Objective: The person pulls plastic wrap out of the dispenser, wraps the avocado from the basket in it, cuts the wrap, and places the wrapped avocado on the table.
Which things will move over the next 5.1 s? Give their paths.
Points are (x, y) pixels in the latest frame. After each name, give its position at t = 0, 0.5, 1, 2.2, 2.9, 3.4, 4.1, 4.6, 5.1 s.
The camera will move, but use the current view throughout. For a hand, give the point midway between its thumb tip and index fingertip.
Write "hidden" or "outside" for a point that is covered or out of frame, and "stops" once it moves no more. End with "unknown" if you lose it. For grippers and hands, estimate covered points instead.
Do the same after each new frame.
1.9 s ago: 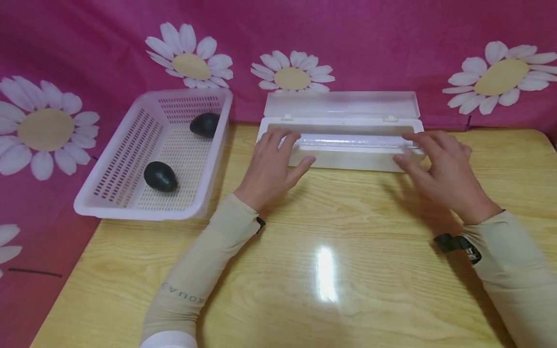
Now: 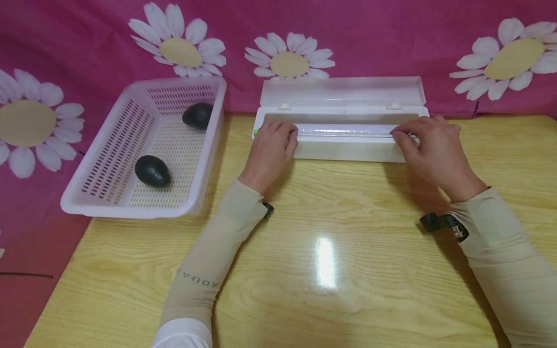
clear plastic wrap sheet: (345, 131) (345, 131) (344, 131) (348, 130) (351, 130) (353, 131) (355, 133) (358, 136) (357, 139)
left hand: (299, 135) (299, 134) (298, 133) (296, 128) (296, 128) (294, 130) (292, 132) (290, 130) (287, 129)
right hand: (393, 136) (396, 135) (398, 135) (406, 127) (411, 124) (415, 128) (422, 130) (429, 129) (437, 128)

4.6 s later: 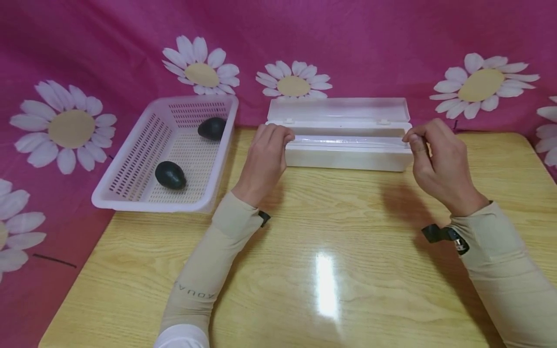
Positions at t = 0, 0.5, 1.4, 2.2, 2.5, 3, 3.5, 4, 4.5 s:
clear plastic wrap sheet: (348, 140) (348, 140) (350, 137) (354, 134) (356, 135) (357, 136) (361, 137) (364, 144) (351, 187)
left hand: (294, 138) (292, 137) (289, 132) (285, 128) (282, 127) (278, 125) (274, 124) (270, 133) (273, 190)
right hand: (409, 139) (414, 137) (430, 127) (446, 119) (454, 115) (469, 112) (481, 112) (488, 126) (456, 210)

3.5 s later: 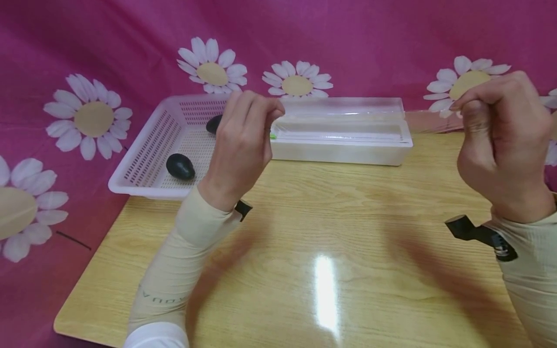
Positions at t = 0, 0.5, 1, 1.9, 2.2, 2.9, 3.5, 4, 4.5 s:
clear plastic wrap sheet: (359, 122) (361, 128) (350, 166) (337, 196) (336, 202) stops
left hand: (283, 111) (280, 118) (281, 169) (286, 235) (288, 245) (287, 250) (286, 254) (284, 256) (290, 234)
right hand: (460, 100) (467, 113) (441, 186) (396, 258) (388, 265) (369, 268) (370, 274) (371, 280) (364, 225)

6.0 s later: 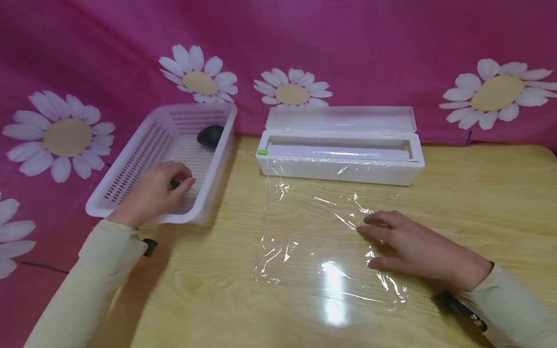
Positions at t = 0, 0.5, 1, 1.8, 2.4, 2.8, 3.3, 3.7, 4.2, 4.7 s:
dark green avocado: (171, 181) (171, 181) (166, 180) (164, 184) (166, 177) (169, 173) (180, 170) (192, 166) (211, 171) (222, 174)
left hand: (200, 180) (194, 179) (183, 184) (178, 185) (181, 177) (183, 171) (192, 167) (206, 163) (224, 167) (233, 171)

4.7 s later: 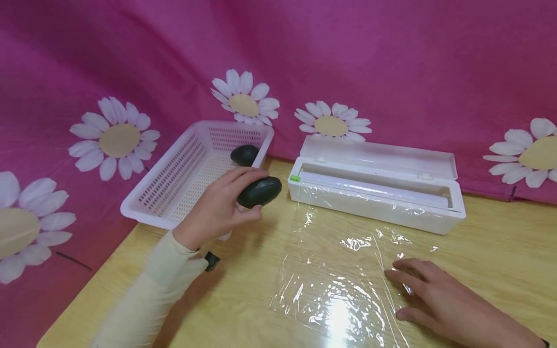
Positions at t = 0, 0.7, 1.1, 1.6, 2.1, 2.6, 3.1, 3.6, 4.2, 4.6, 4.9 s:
dark green avocado: (259, 192) (295, 206) (311, 216) (339, 237) (353, 260) (353, 270) (349, 273) (355, 269) stops
left hand: (269, 191) (301, 203) (318, 213) (344, 235) (358, 260) (359, 268) (356, 271) (361, 268) (362, 263) stops

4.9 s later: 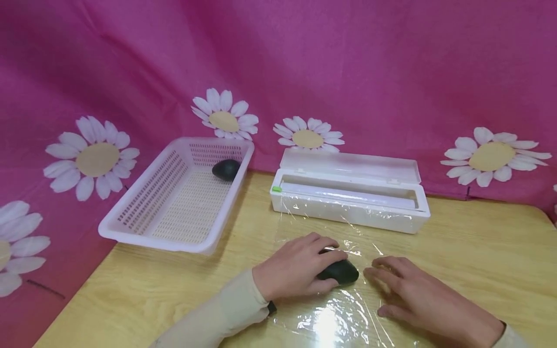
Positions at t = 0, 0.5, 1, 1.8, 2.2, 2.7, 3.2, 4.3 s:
left hand: (344, 264) (338, 260) (305, 306) (279, 331) (280, 325) (276, 319) (274, 315) (277, 304)
right hand: (367, 285) (370, 286) (373, 335) outside outside outside unknown

